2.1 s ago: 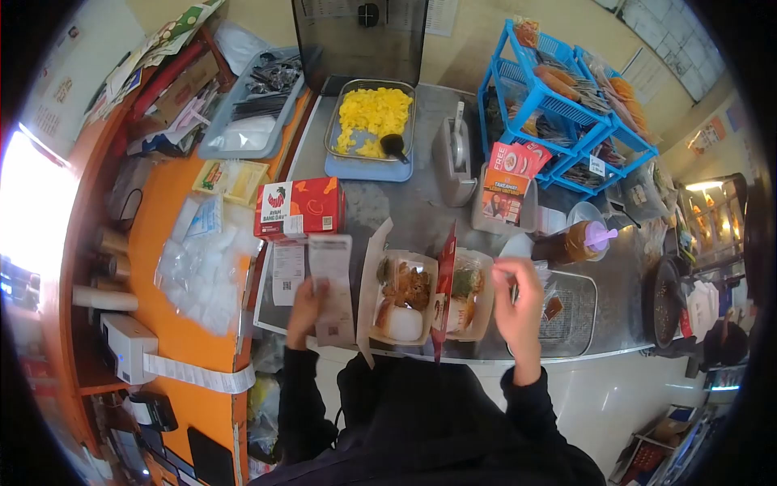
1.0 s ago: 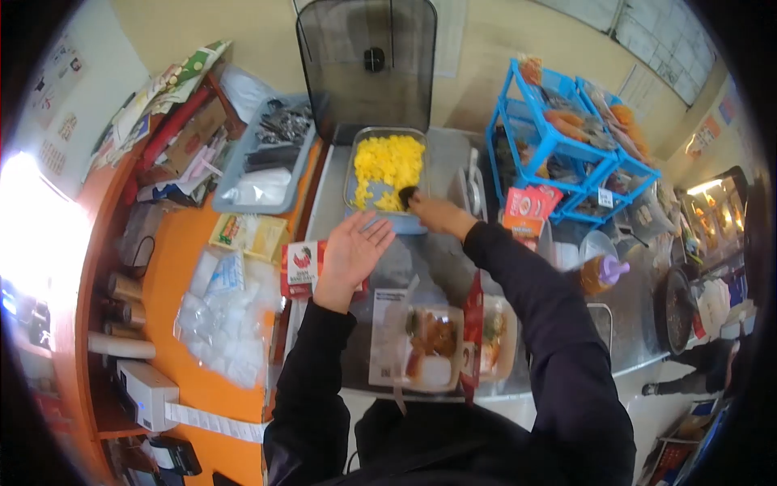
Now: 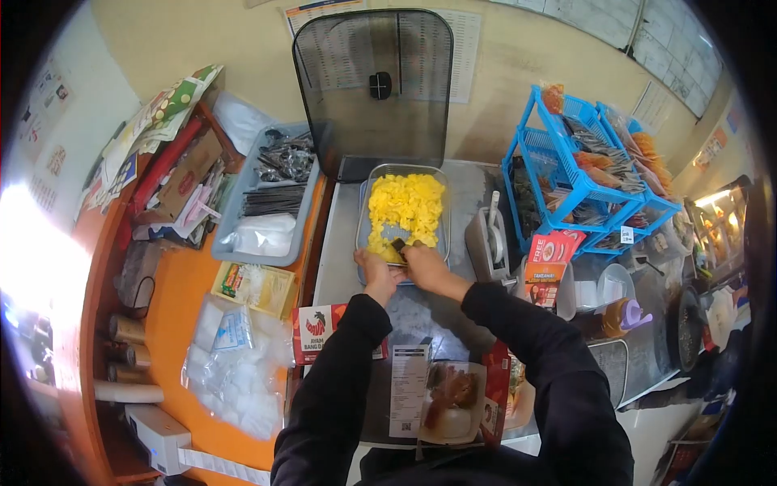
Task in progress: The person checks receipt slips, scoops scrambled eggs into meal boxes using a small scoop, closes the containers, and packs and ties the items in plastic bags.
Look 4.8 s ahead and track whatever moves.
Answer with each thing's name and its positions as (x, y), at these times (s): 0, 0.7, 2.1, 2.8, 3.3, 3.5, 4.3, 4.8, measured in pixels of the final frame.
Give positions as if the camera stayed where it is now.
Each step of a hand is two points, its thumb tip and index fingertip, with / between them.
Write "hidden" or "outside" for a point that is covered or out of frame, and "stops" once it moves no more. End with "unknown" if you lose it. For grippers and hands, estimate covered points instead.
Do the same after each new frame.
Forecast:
small black scoop: (399, 247) (392, 242) (484, 407) (478, 387) (455, 292) (418, 222) (372, 246) (379, 240)
left hand: (362, 247)/(378, 248) (349, 248)/(380, 255) (445, 447)/(448, 443) (433, 459)/(445, 451) (336, 263)/(339, 244) (354, 248)/(349, 234) (360, 239)/(371, 235) (365, 239)/(371, 239)
right hand: (409, 266)/(404, 255) (402, 239)/(401, 248) (483, 429)/(485, 417) (457, 419)/(476, 402) (483, 325)/(476, 299) (427, 238)/(422, 222) (384, 253)/(376, 248) (404, 241)/(395, 240)

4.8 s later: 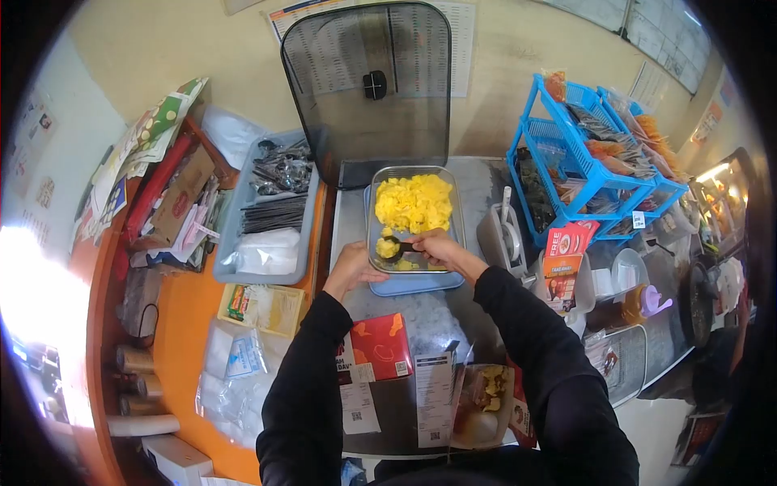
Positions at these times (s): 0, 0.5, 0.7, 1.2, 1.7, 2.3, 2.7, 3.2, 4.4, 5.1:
small black scoop: (390, 248) (387, 238) (382, 257) (389, 250) (487, 244) (551, 366) (550, 358) (551, 354) (433, 252) (433, 252)
red cardboard meal box: (482, 405) (482, 405) (482, 405) (482, 405) (482, 405) (482, 405) (482, 405) (482, 405) (481, 412) (457, 420)
left hand: (375, 248)/(382, 248) (371, 257)/(374, 245) (371, 254)/(376, 243) (372, 252)/(379, 245) (366, 251)/(352, 225) (525, 438)/(550, 419) (517, 442)/(544, 420) (520, 438)/(554, 416) (428, 438)/(430, 417) (422, 452)/(393, 440)
right hand: (416, 247)/(407, 246) (399, 258)/(391, 248) (396, 259)/(387, 253) (412, 244)/(401, 242) (540, 250)/(525, 241) (572, 390)/(571, 379) (563, 392)/(569, 376) (564, 391)/(570, 379) (485, 453)/(483, 446) (410, 448)/(418, 440)

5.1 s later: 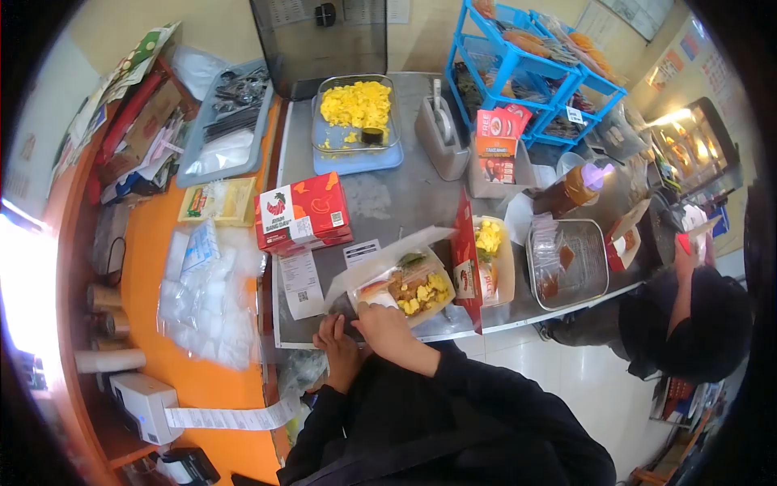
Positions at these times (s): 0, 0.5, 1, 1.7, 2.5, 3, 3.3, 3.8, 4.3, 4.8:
red cardboard meal box: (487, 260) (487, 260) (487, 260) (487, 260) (487, 260) (487, 260) (487, 260) (493, 267) (505, 293) (479, 289)
left hand: (373, 339)/(339, 317) (377, 325)/(362, 314) (388, 313)/(346, 295) (362, 290)/(351, 290) (401, 335)/(393, 286) (391, 324)/(398, 289) (396, 335)/(412, 310) (399, 328)/(411, 303) (483, 332)/(483, 304) (484, 325)/(450, 315)
right hand: (357, 324)/(364, 314) (405, 284)/(426, 268) (413, 286)/(434, 253) (419, 260)/(434, 258) (436, 322)/(427, 285) (438, 311)/(428, 294) (428, 322)/(434, 308) (522, 306)/(521, 296) (516, 330)/(520, 323) (494, 265)/(502, 249)

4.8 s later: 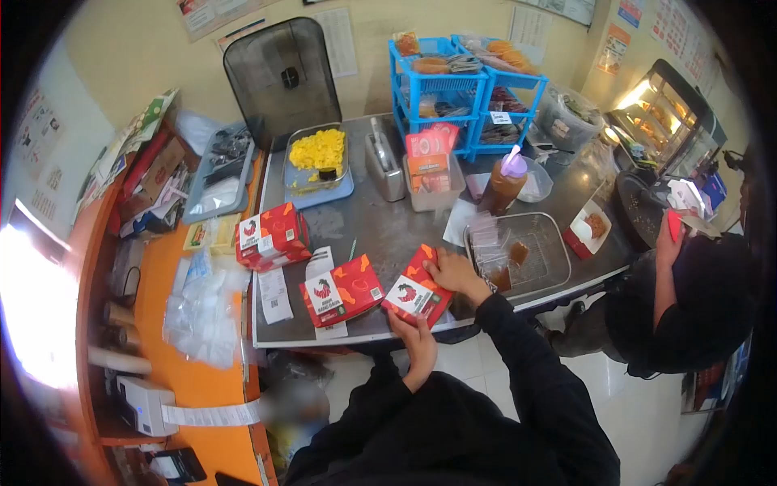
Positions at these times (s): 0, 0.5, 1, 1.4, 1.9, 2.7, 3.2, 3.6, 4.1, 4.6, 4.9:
long strip of printed labels: (212, 414) (212, 414) (212, 414) (212, 414) (212, 414) (212, 414) (212, 414) (212, 414) (222, 419) (182, 436) (178, 440)
left hand: (420, 316)/(390, 310) (407, 299)/(385, 285) (398, 280)/(388, 277) (396, 276)/(387, 286) (391, 290)/(383, 273) (413, 315)/(421, 283) (414, 315)/(425, 295) (359, 375)/(348, 368) (264, 412)/(268, 409) (260, 435)/(262, 427) (234, 428)/(234, 424)
right hand: (425, 262)/(437, 249) (452, 284)/(461, 271) (448, 281)/(461, 287) (450, 281)/(461, 288) (460, 295)/(465, 291) (455, 309)/(450, 291) (450, 312)/(449, 301) (441, 316)/(452, 293) (300, 394)/(290, 387) (245, 423)/(233, 414) (243, 432)/(232, 424)

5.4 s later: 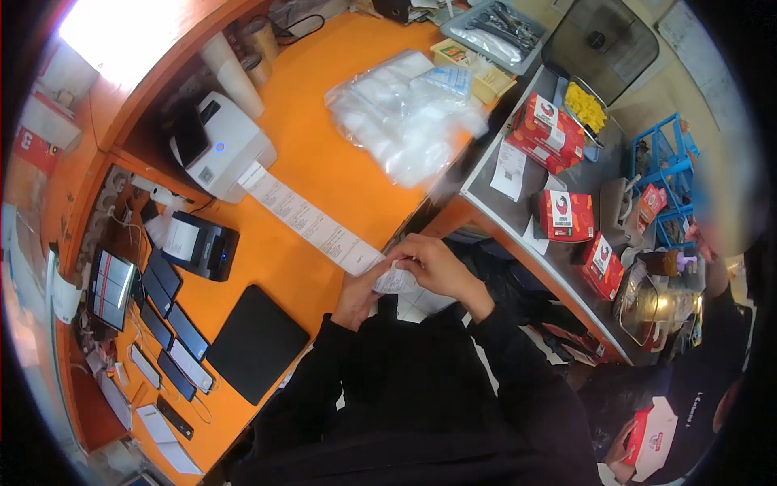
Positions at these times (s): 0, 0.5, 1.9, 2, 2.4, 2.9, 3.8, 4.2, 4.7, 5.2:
long strip of printed labels: (318, 227) (345, 233) (349, 227) (349, 227) (349, 227) (327, 222) (310, 221) (332, 237) (313, 225) (313, 225)
small white label sticker: (397, 277) (487, 250) (601, 277) (600, 278) hidden hidden hidden hidden (595, 285) (595, 285)
small white label sticker: hidden hidden hidden hidden hidden hidden (379, 271) (442, 252) (589, 252) (563, 230)
left hand: (387, 262)/(382, 250) (387, 264)/(393, 266) (590, 278)/(605, 265) (589, 279)/(604, 267) (568, 307)/(591, 289) (380, 261)/(383, 263) (367, 251)/(366, 244) (395, 272)/(395, 274) (576, 250)/(584, 227) (561, 233)/(573, 213)
right hand: (402, 263)/(392, 257) (502, 255)/(500, 250) (598, 286)/(608, 281) (594, 287)/(604, 280) (586, 296)/(602, 283) (544, 276)/(561, 270) (380, 264)/(375, 255) (460, 248)/(463, 244) (594, 255)/(592, 254) (570, 229)/(567, 238)

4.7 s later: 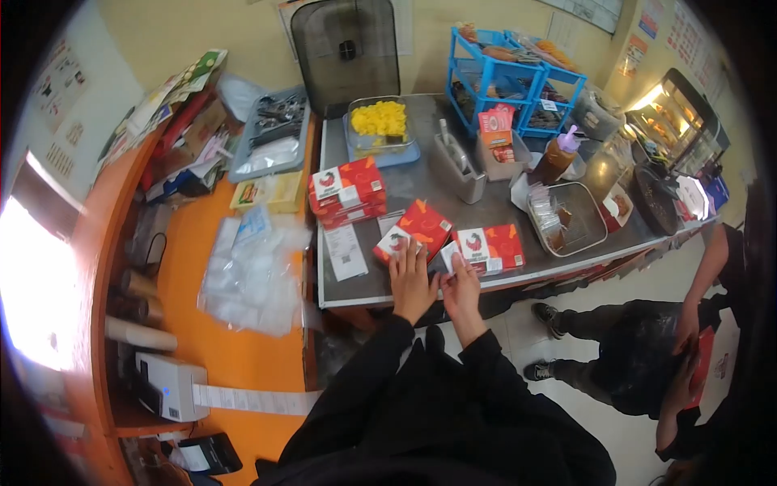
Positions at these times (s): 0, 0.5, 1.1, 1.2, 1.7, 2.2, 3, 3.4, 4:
long white receipt slip: (390, 225) (390, 225) (390, 225) (390, 225) (390, 225) (390, 225) (419, 242) (412, 241) (407, 238)
red cardboard meal box: (413, 236) (407, 240) (407, 240) (408, 240) (436, 237) (486, 231) (459, 232) stops
red cardboard meal box: (489, 250) (489, 250) (489, 250) (489, 250) (506, 242) (534, 199) (495, 214) stops
small white label sticker: (494, 264) (494, 264) (494, 264) (494, 264) (512, 255) (545, 215) hidden hidden (497, 233)
small white label sticker: (450, 256) (423, 255) (422, 252) (423, 251) (445, 250) (490, 242) hidden hidden hidden
thin green pen: hidden (430, 199) (430, 199) (430, 199) (430, 199) hidden hidden (411, 216) (414, 225)
left hand: (434, 270)/(423, 247) (417, 264)/(410, 240) (425, 269)/(418, 250) (427, 270)/(418, 246) (438, 268)/(428, 229) (479, 252)/(485, 216) (427, 276)/(411, 255) (409, 274)/(399, 245) (408, 281)/(394, 236)
right hand: (457, 256)/(457, 254) (425, 249)/(434, 254) (423, 269)/(429, 268) (430, 273)/(434, 264) (518, 269)/(508, 219) (549, 226)/(539, 169) (431, 224)/(431, 220) (418, 225)/(421, 220) (419, 244)/(418, 240)

